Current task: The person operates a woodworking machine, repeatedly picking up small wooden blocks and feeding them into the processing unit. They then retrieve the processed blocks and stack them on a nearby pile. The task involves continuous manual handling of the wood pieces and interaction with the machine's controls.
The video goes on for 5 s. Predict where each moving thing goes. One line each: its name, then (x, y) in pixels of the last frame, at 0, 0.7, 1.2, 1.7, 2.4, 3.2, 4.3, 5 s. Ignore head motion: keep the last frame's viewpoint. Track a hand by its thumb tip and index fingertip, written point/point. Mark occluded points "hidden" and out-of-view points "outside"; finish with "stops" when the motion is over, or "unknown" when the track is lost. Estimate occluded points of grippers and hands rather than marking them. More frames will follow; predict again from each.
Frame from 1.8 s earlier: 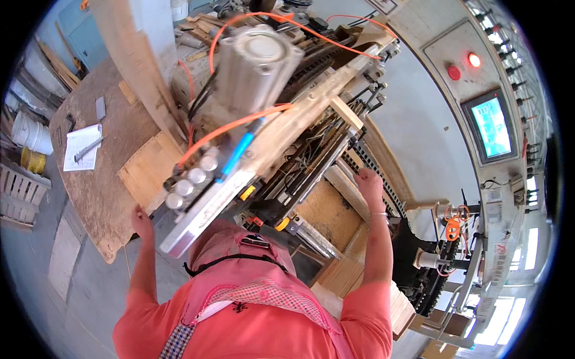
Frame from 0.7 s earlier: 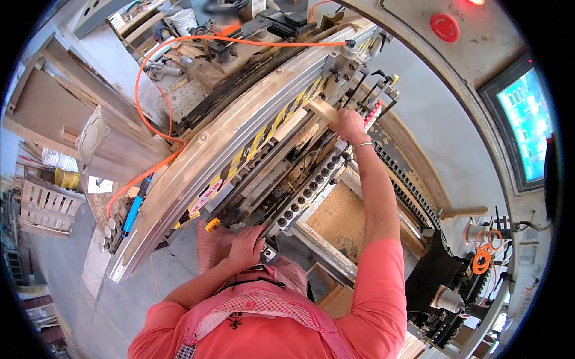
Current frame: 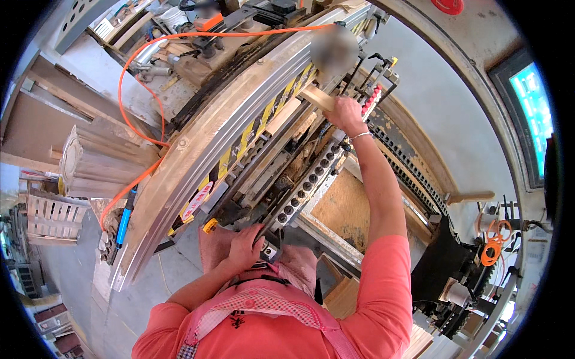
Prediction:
small wooden block: (320, 99) (318, 98) (319, 100) (330, 108) (330, 108) (330, 108) (330, 108) (325, 113)
small wooden block: hidden hidden hidden hidden outside outside (341, 138) (331, 108)
left hand: (262, 239)/(261, 226) (261, 239)/(259, 226) (261, 240)/(259, 227) (237, 253)/(239, 242) (245, 284)/(254, 282) (255, 294)/(264, 291) (245, 250)/(249, 242) (271, 221)/(272, 207)
right hand: (326, 113)/(337, 107) (324, 114)/(335, 107) (323, 113)/(335, 105) (320, 160)/(334, 148) (322, 356)/outside outside (353, 158)/(361, 150) (343, 129)/(349, 120)

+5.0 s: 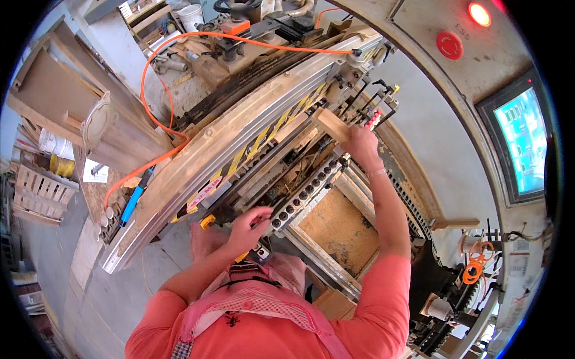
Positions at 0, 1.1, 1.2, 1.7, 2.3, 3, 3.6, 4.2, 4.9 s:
small wooden block: (330, 128) (268, 225) (268, 225) (270, 223) (266, 225) (266, 236) (273, 239) (219, 252) (137, 214)
small wooden block: (335, 125) (326, 118) (327, 118) (328, 116) (325, 115) (325, 114) (324, 114) (328, 115) hidden
left hand: (268, 223)/(271, 210) (276, 234)/(272, 218) (276, 233)/(272, 218) (276, 232)/(274, 216) (270, 234)/(269, 217) (260, 231)/(270, 222) (273, 238)/(280, 228) (218, 251)/(225, 244) (135, 214)/(134, 210)
right hand: (344, 145)/(350, 137) (330, 134)/(343, 126) (330, 133)/(343, 126) (330, 131)/(343, 127) (326, 129)/(339, 126) (324, 126)/(338, 121) (326, 126)/(339, 120) (327, 122)/(341, 116) (338, 209)/(347, 200)

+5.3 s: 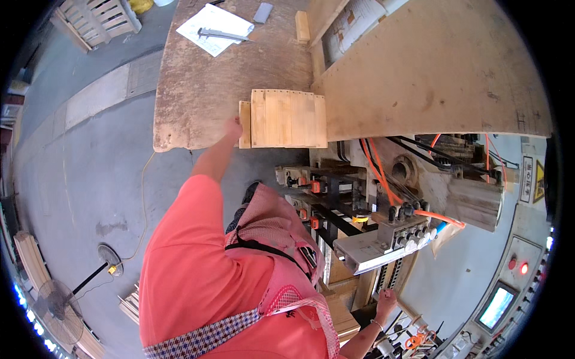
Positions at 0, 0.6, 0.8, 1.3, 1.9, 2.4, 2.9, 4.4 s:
small wooden block: (244, 124) (240, 120) (232, 117) hidden hidden hidden hidden hidden
small wooden block: hidden hidden hidden (442, 204) (435, 195) stops
left hand: (239, 123)/(239, 117) (238, 123)/(235, 116) (229, 134)/(224, 126) (296, 214)/(299, 206) (366, 241)/(372, 237) (360, 243)/(366, 238) (363, 248)/(372, 241) (357, 248)/(370, 237)
right hand: (384, 290)/(387, 289) (376, 296)/(380, 296) (389, 282)/(391, 284) (439, 215)/(445, 214) (430, 206)/(433, 205) stops

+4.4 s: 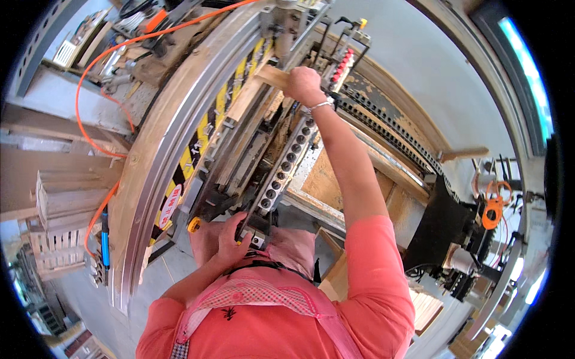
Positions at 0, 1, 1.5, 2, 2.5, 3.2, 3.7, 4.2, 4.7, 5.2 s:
small wooden block: (275, 78) (292, 76) (292, 76) (292, 76) (292, 76) (292, 76) (279, 81) (271, 160) (249, 208) (250, 215)
small wooden block: hidden (365, 334) (365, 334) (368, 336) (373, 332) (318, 104) (286, 73) (287, 143) (303, 85) (285, 76)
left hand: (248, 234)/(244, 215) (237, 226)/(244, 215) (234, 217)/(244, 207) (233, 215)/(242, 205) (238, 219)/(248, 212) (241, 234)/(247, 224) (246, 226)/(243, 209) (283, 178)/(281, 157) (260, 214)/(254, 201) (260, 223)/(255, 206)
right hand: (288, 93)/(295, 84) (341, 312)/(347, 312) (355, 350)/(361, 351) (354, 348)/(361, 349) (355, 342)/(367, 347) (324, 131)/(334, 116) (295, 91)/(304, 81) (301, 178)/(303, 159) (313, 110)/(319, 94) (296, 96)/(302, 84)

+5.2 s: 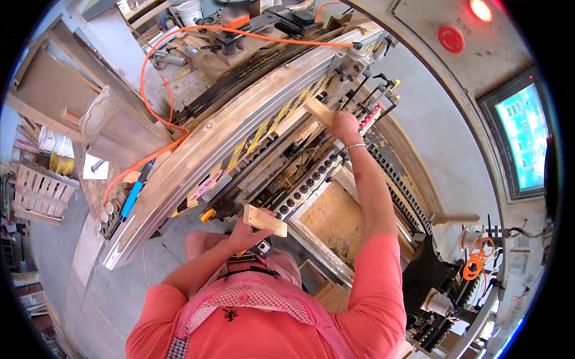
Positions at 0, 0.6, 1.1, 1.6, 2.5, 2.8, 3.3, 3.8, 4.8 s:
small wooden block: (265, 221) (265, 222) (265, 222) (265, 223) (265, 225) (265, 225) (267, 224) (187, 256) (156, 205)
small wooden block: (321, 111) (321, 111) (320, 111) (319, 110) (318, 111) (318, 110) (321, 111) (334, 119) hidden
left hand: (270, 232)/(271, 215) (270, 233)/(270, 216) (271, 233)/(269, 216) (270, 234)/(272, 218) (269, 237)/(270, 217) (269, 237)/(270, 218) (276, 236)/(277, 216) (178, 255)/(178, 248) (153, 205)/(152, 202)
right hand: (329, 131)/(336, 122) (326, 127)/(336, 122) (323, 126)/(335, 121) (324, 126)/(333, 120) (323, 125)/(332, 121) (322, 125)/(333, 120) (325, 123)/(335, 118) (341, 126)/(350, 115) (348, 247)/(352, 240)

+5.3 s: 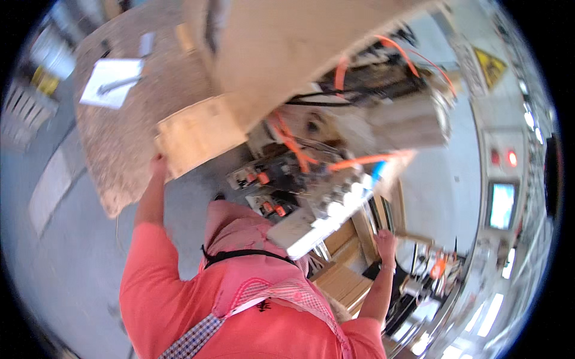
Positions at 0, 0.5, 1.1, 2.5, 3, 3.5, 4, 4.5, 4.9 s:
small wooden block: hidden (398, 146) (387, 131) (390, 129) (390, 131) (395, 131) (405, 148) stops
left hand: (165, 155)/(165, 155) (159, 177)/(155, 175) (332, 218)/(334, 204) (325, 216)/(328, 202) (324, 217)/(326, 203) (321, 222)/(326, 204) (314, 234)/(330, 223) (322, 250)/(337, 243) (314, 254)/(329, 246)
right hand: (376, 236)/(380, 235) (390, 184)/(394, 181) (383, 143)/(389, 141) (385, 139)/(390, 138) (385, 140)/(390, 139) (389, 139)/(399, 134) (359, 291)/(363, 290) (323, 350)/(327, 352) (322, 350)/(328, 354)

